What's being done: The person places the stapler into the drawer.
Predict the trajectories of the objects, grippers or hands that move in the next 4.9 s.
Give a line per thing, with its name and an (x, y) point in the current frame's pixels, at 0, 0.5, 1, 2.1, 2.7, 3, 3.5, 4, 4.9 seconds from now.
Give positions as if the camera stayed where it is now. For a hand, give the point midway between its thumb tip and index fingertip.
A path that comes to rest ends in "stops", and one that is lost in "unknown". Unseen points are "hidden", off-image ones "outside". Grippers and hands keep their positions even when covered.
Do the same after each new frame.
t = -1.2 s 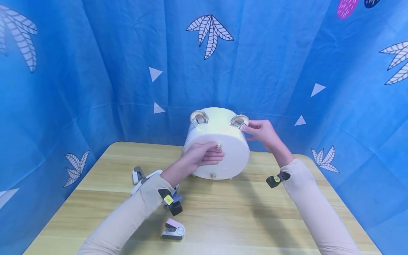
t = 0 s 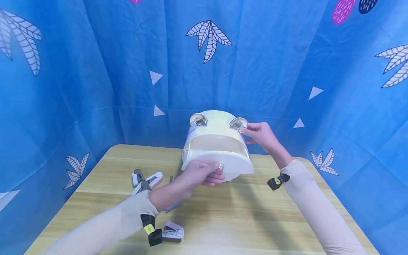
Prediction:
white drawer with arched front: (219, 162) (219, 169) (218, 173) stops
pink and white mini stapler: (173, 232) (173, 232) (173, 232) (173, 232) (174, 230) (175, 226) (172, 220) (165, 195) (180, 146)
left hand: (219, 169) (219, 178) (218, 182) (181, 199) (174, 232) (172, 229) (168, 222) (161, 199) (178, 148)

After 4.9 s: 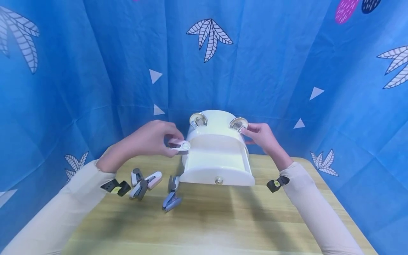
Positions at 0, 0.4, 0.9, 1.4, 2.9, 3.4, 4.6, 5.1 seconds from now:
pink and white mini stapler: (180, 146) (198, 142) (208, 148) (214, 154) (223, 152) stops
left hand: (177, 148) (195, 144) (201, 152) (208, 156) (190, 139) (167, 154) (171, 185) (171, 182)

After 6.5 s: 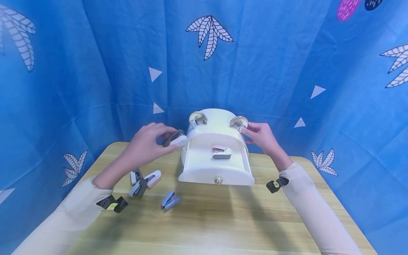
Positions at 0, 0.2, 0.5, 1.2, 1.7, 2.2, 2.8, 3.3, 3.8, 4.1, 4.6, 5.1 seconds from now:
white drawer with arched front: (217, 175) (217, 175) (217, 175) (217, 175) (217, 175) (217, 175) (217, 175) (217, 175) (217, 175) (218, 174) (218, 168) (217, 157)
gray and white mini stapler: (177, 140) (186, 142) (196, 147) (205, 154) (212, 154) (212, 155) (214, 153) stops
left hand: (174, 140) (186, 144) (195, 150) (204, 156) (212, 156) (209, 152) (187, 145) (177, 173) (216, 188) (222, 184) (222, 178) (221, 166)

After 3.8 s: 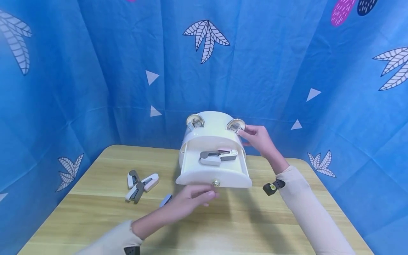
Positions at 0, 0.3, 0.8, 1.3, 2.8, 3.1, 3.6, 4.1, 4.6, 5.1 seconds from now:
white drawer with arched front: (215, 177) (216, 177) (216, 171) (215, 160) (214, 146) stops
white rectangular drawer: hidden hidden hidden hidden (219, 162) (219, 162) (219, 162) (212, 165) (212, 165) (212, 171)
left hand: (214, 191) (220, 187) (220, 181) (219, 169) (218, 153) (215, 154) (208, 168) (211, 168) (213, 169) (213, 177)

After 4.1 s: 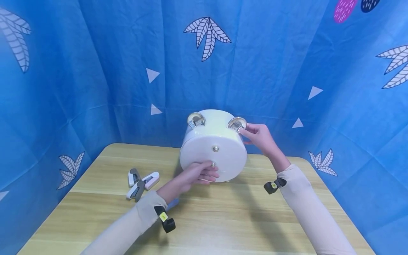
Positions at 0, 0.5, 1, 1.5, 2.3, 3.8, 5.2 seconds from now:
white rectangular drawer: (214, 164) (214, 164) (213, 170) (213, 177) (213, 181) stops
blue mini stapler: (173, 203) (173, 203) (173, 203) (173, 203) (173, 203) (168, 201) (160, 172)
left hand: (212, 167) (214, 168) (214, 177) (214, 189) (213, 198) (168, 200) (160, 174)

